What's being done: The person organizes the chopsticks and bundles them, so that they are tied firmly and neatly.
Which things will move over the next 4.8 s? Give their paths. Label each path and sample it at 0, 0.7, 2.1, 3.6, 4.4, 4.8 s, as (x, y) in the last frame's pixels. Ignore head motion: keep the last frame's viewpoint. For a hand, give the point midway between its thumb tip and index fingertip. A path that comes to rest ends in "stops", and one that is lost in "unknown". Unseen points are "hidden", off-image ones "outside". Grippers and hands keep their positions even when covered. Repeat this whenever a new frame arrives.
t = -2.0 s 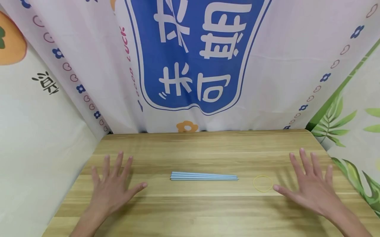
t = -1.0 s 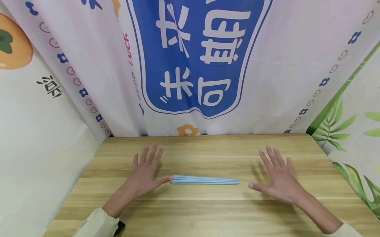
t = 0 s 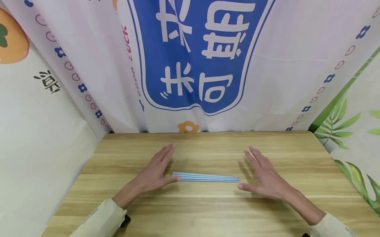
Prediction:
bundle of light blue chopsticks: (205, 178) (205, 178) (205, 177) (208, 179) (210, 174) (212, 169)
left hand: (173, 162) (177, 166) (180, 173) (181, 178) (185, 176) (188, 173)
right hand: (236, 167) (231, 171) (224, 177) (224, 178) (225, 177) (225, 175)

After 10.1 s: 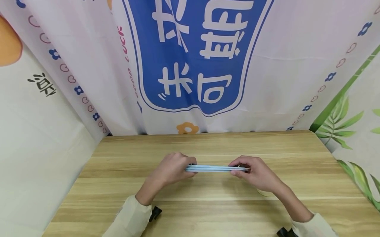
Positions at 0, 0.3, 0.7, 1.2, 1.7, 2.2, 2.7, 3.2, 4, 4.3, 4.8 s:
right hand: (224, 171) (223, 169) (221, 168) (221, 160) (233, 160) (232, 165) stops

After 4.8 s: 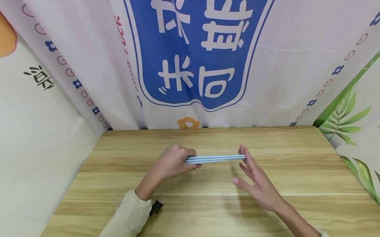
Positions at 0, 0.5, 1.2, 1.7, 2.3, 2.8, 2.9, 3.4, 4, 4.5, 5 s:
right hand: (234, 161) (233, 162) (231, 165) (232, 165) (247, 160) (262, 165) (263, 168) (260, 173) (259, 175) (259, 176) (263, 175)

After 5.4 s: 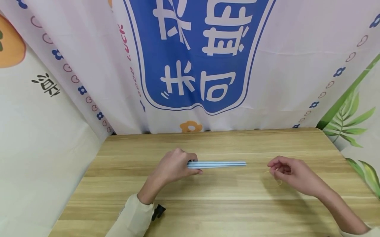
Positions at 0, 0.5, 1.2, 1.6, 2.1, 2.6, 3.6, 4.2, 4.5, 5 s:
bundle of light blue chopsticks: (213, 165) (213, 165) (214, 165) (214, 164) (213, 163) (212, 159) (211, 159) (210, 155) (213, 154) (213, 157)
yellow rubber band: (275, 178) (264, 166) (250, 161) (245, 162) (240, 166) (236, 166) (234, 172) (236, 170) (235, 172) (242, 170)
right hand: (264, 169) (253, 159) (242, 154) (239, 157) (236, 166) (231, 173) (223, 182) (227, 169) (226, 168) (234, 159)

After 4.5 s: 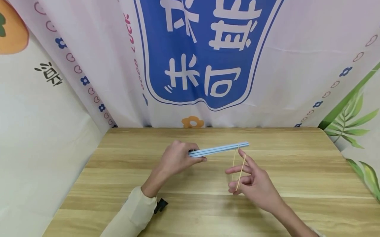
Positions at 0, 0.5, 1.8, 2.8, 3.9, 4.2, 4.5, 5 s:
bundle of light blue chopsticks: (215, 149) (215, 153) (219, 161) (216, 156) (212, 152) stops
yellow rubber band: (238, 169) (244, 166) (247, 167) (242, 166) (236, 166) (236, 167) stops
left hand: (197, 159) (197, 160) (199, 166) (197, 162) stops
right hand: (228, 164) (236, 156) (233, 166) (237, 161) (229, 176) (224, 176) (223, 171) (228, 166)

